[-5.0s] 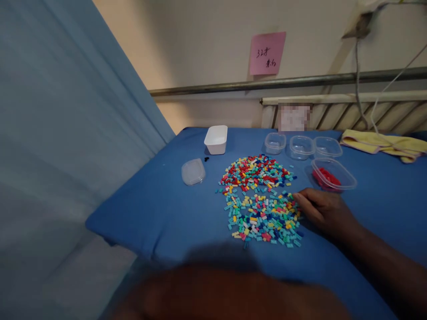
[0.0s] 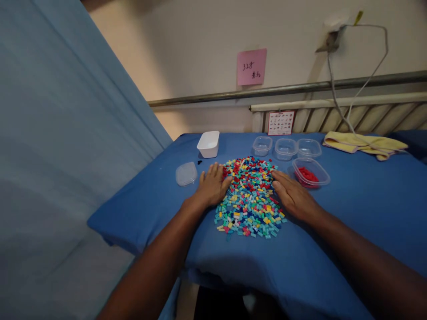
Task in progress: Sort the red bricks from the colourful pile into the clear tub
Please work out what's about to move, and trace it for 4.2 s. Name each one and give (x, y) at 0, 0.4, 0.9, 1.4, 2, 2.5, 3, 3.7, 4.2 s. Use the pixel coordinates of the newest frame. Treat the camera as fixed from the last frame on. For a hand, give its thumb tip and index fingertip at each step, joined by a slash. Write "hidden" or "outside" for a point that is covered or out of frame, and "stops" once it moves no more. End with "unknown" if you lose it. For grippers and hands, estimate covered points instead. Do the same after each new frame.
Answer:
left hand: (233, 177)/(223, 166) (239, 168)/(230, 159) (235, 213)/(235, 194) (239, 240)/(238, 204) (235, 229)/(238, 204) (230, 195)/(234, 188) (238, 202)/(243, 195) (236, 199)/(243, 197) (242, 206)/(247, 200)
right hand: (273, 185)/(269, 174) (273, 190)/(263, 179) (254, 234)/(244, 202) (255, 249)/(241, 211) (246, 236)/(237, 211) (261, 203)/(253, 188) (257, 204)/(250, 188) (260, 208)/(252, 197) (256, 210)/(249, 193)

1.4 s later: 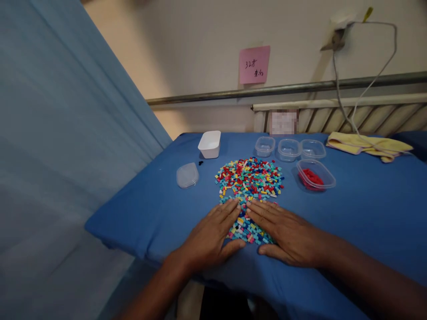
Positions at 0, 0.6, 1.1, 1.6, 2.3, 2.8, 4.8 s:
left hand: (243, 245)/(242, 207) (239, 234)/(242, 207) (233, 199)/(237, 191) (242, 206)/(247, 198) (240, 203)/(247, 201) (246, 210)/(252, 204) (235, 188)/(236, 192)
right hand: (261, 255)/(245, 215) (252, 242)/(241, 215) (266, 207)/(256, 191) (261, 207)/(254, 190) (265, 212)/(256, 200) (261, 214)/(252, 196) unknown

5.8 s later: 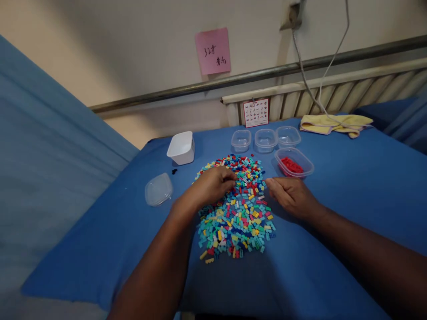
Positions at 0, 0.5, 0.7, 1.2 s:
left hand: (233, 182)/(238, 184) (233, 194)/(238, 194) (232, 195)/(240, 194) (239, 198)/(248, 192)

